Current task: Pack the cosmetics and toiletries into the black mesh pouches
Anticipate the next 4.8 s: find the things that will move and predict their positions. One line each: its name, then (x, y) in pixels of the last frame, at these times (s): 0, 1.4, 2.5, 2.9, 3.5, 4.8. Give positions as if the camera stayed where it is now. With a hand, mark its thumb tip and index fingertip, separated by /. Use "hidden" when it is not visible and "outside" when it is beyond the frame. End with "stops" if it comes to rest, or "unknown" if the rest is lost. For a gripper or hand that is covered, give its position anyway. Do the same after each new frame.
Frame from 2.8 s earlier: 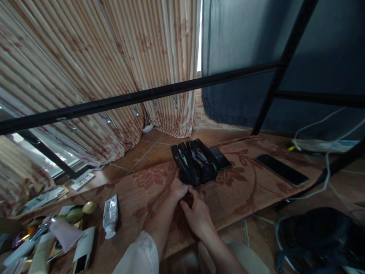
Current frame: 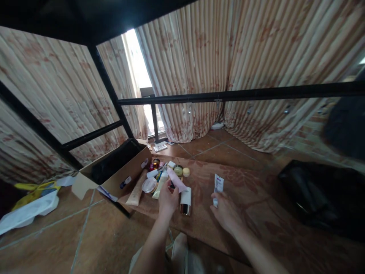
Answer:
white tube with purple logo: (218, 189) (213, 178) (220, 180) (221, 183) (222, 186) (223, 195)
left hand: (177, 188)/(175, 182) (217, 188)/(217, 189) (224, 194)/(221, 197) (221, 188)/(221, 194) (222, 190)/(220, 196) (225, 194)/(224, 197)
right hand: (214, 205)/(211, 200) (220, 194)/(218, 191) (226, 190)/(223, 193) (226, 188)/(223, 194) (226, 190)/(224, 197) (225, 188)/(222, 193)

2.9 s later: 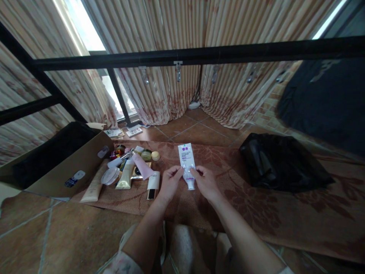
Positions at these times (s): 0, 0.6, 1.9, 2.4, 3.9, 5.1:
white tube with purple logo: (188, 164) (189, 166) (189, 175) (193, 179) (183, 165) (183, 163)
right hand: (191, 169)/(189, 174) (191, 170)/(190, 177) (190, 169)/(188, 173) (192, 166)/(190, 171) (186, 174)/(186, 178) (197, 163)/(196, 165)

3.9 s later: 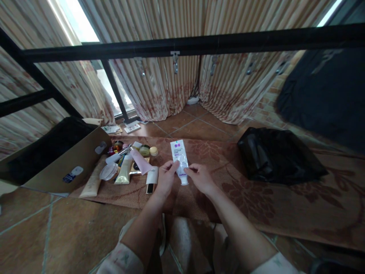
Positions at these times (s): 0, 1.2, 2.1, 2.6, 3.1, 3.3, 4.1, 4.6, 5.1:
white tube with purple logo: (180, 160) (181, 158) (182, 166) (175, 170) (180, 183) (181, 184) (177, 190) (176, 190) (189, 183)
black mesh pouch: hidden hidden hidden hidden hidden hidden hidden (40, 146) (61, 128)
left hand: (180, 164)/(179, 168) (181, 165)/(180, 170) (181, 175)/(180, 181) (178, 185)/(176, 186) (180, 195)/(180, 191) (180, 197)/(180, 194) (153, 199)/(152, 185) (33, 166)/(30, 163) (16, 147)/(31, 151)
right hand: (184, 169)/(184, 173) (195, 158)/(193, 160) (225, 169)/(227, 165) (218, 189)/(221, 181) (206, 196)/(209, 187) unknown

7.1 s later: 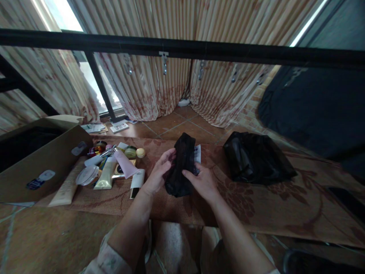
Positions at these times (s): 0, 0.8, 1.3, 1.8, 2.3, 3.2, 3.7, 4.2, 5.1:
white tube with purple logo: (197, 157) (207, 155) (205, 155) (205, 155) (204, 155) (203, 155) (209, 154) (224, 144) (183, 170)
black mesh pouch: (182, 165) (182, 162) (184, 163) (182, 163) (182, 163) (183, 162) (184, 162) (186, 163) (188, 159)
left hand: (170, 162)/(175, 150) (163, 167)/(161, 150) (173, 165)/(172, 153) (172, 160)/(171, 156) (168, 166)/(170, 154) (172, 164)/(173, 160) (172, 163)/(171, 155) (175, 170)/(183, 157) (174, 169)/(180, 158)
right hand: (183, 172)/(183, 166) (198, 167)/(197, 159) (196, 166)/(195, 160) (195, 164)/(195, 160) (194, 164)/(194, 160) (194, 164)/(193, 161) (197, 163)/(200, 157) (198, 164)/(209, 147) (185, 175)/(181, 170)

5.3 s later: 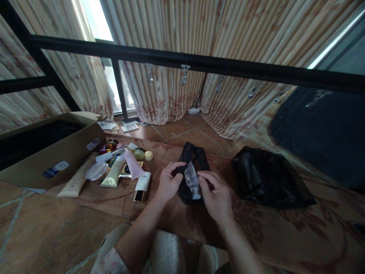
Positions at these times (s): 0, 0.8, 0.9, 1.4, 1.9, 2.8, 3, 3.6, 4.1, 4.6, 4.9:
black mesh pouch: (194, 169) (191, 174) (190, 174) stops
glittery square compact: (127, 170) (127, 170) (127, 170) (127, 170) (127, 170) (127, 170) (127, 170) (137, 172) (147, 164) (165, 171) (166, 171)
pink tube: (133, 164) (133, 164) (133, 164) (133, 164) (124, 155) (134, 160) stops
left hand: (180, 176)/(187, 166) (178, 177)/(184, 166) (180, 177)/(185, 167) (184, 173)/(185, 162) (137, 164)/(129, 157) (159, 177)/(157, 175) (146, 171)/(148, 164) (143, 178)/(143, 165) (138, 159)/(152, 155) (169, 174)/(172, 167) (172, 174)/(173, 166)
right hand: (202, 178)/(195, 175) (202, 179)/(201, 173) (199, 181)/(198, 174) (200, 177)/(204, 169) (210, 172)/(211, 170) (206, 174)/(209, 171) (207, 174)/(210, 171) (206, 175)/(209, 171) (205, 174)/(206, 171) (207, 172)/(206, 172) (203, 172)/(203, 173)

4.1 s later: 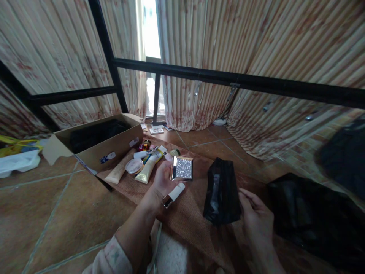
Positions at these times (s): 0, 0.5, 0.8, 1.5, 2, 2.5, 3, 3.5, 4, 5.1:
glittery square compact: (182, 168) (200, 179) stops
left hand: (175, 162)/(186, 161) (202, 183)/(204, 176) (204, 183)/(204, 176) (198, 180)/(197, 174) (198, 182)/(197, 175) (197, 182)/(196, 176) (199, 180)/(199, 174) stops

